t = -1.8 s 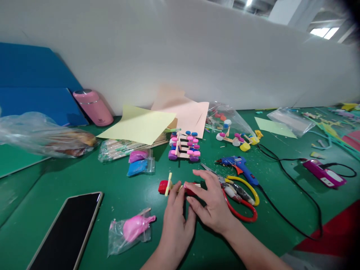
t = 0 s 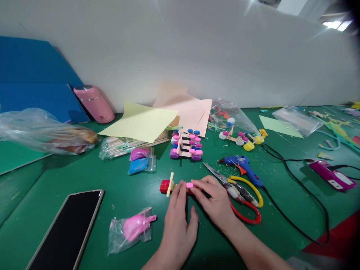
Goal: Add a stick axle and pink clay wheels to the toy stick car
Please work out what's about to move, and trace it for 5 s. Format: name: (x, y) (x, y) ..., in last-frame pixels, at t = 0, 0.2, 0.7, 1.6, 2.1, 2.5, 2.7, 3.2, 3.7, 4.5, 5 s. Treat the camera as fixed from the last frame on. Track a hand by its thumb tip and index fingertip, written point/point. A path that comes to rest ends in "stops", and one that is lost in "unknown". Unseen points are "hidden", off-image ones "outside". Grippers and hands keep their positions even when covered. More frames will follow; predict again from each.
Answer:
left hand: (189, 207)/(189, 184) (190, 207)/(189, 184) (189, 206)/(186, 184) (183, 199)/(188, 206) (189, 203)/(190, 218) (189, 205)/(188, 219) (189, 205)/(190, 216) (189, 205)/(191, 214) (189, 202)/(192, 212) (193, 209)/(195, 225) (239, 218)/(245, 212)
right hand: (195, 189)/(189, 182) (195, 189)/(188, 183) (194, 189)/(190, 182) (192, 195)/(191, 179) (190, 180)/(183, 184) (183, 176)/(181, 190) (180, 177)/(181, 192) (186, 172)/(180, 182) (188, 191)/(184, 184) (218, 183)/(215, 173) outside/(235, 241)

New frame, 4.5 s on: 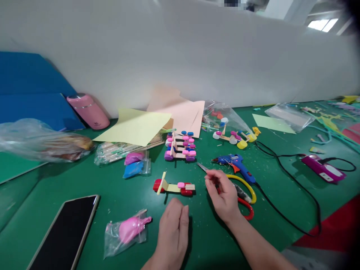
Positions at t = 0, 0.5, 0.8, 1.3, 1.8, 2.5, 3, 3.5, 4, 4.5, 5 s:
plastic bag of light pink clay: (128, 231) (128, 231) (128, 231) (134, 229) (150, 245) (170, 244) (166, 244) (162, 246) (166, 251) (164, 245) (161, 255)
short thin wooden stick: (141, 213) (141, 213) (141, 213) (141, 213) (141, 213) (141, 213) (141, 217) (146, 193) (143, 194) stops
left hand: (186, 209)/(187, 224) (226, 214)/(234, 209) outside/(257, 247) (134, 244)/(133, 213) (146, 251)/(151, 223) (161, 242)/(165, 216) (133, 228)/(143, 216) (140, 197)/(143, 199) (173, 269)/(173, 227) (171, 255)/(171, 226) (167, 260)/(170, 232)
right hand: (209, 182)/(206, 173) outside/(218, 235) (240, 189)/(240, 171) (176, 249)/(167, 240) (167, 249)/(161, 235) (169, 252)/(169, 242) (180, 247)/(179, 245) (178, 249)/(177, 247) (172, 253)/(177, 251) (176, 237)/(175, 232) (175, 251)/(170, 241)

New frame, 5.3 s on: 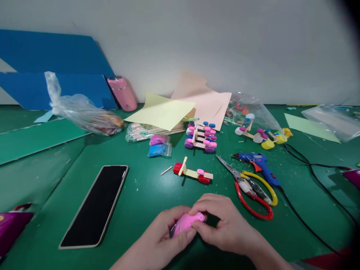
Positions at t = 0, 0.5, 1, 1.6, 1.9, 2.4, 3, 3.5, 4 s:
plastic bag of light pink clay: (184, 224) (179, 223) (171, 211) (175, 218) (175, 219) (180, 224) (158, 199) (145, 197) (145, 197)
small piece of pink clay: hidden (199, 211) (202, 204) (197, 226) (192, 229) (197, 229) (200, 201) (196, 194) (186, 196)
left hand: (196, 230)/(199, 216) (189, 216)/(183, 233) (181, 215)/(180, 197) (179, 220)/(186, 194) (181, 222)/(186, 194) (183, 234)/(189, 191) (162, 196)/(164, 180) (187, 196)/(188, 185) (192, 184)/(196, 174)
right hand: (195, 225)/(190, 222) (196, 211)/(193, 214) (199, 204)/(192, 196) (195, 228)/(179, 212) (194, 230)/(178, 225) (198, 234)/(177, 227) (196, 204)/(193, 197) (194, 199)/(196, 194) (203, 198)/(198, 175)

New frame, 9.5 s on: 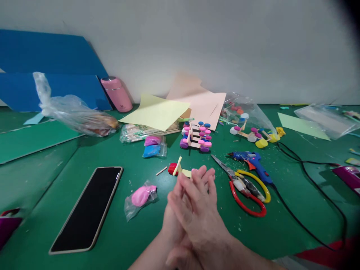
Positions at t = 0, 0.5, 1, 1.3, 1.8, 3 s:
small piece of pink clay: hidden hidden hidden hidden (192, 204) (204, 217)
left hand: (178, 180)/(199, 166) (184, 186)/(191, 167) (188, 185)/(199, 170) (193, 185)/(204, 172) (191, 188)/(202, 181) (208, 213)/(210, 219)

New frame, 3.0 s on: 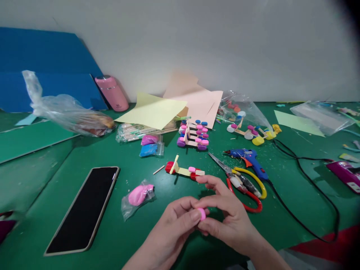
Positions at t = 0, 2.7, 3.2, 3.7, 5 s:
small piece of pink clay: (201, 214) hidden hidden hidden (236, 189)
left hand: (204, 210)/(207, 216) (218, 105)/(209, 141) (336, 194)/(353, 189) (279, 119)/(299, 150) (241, 181)/(247, 192)

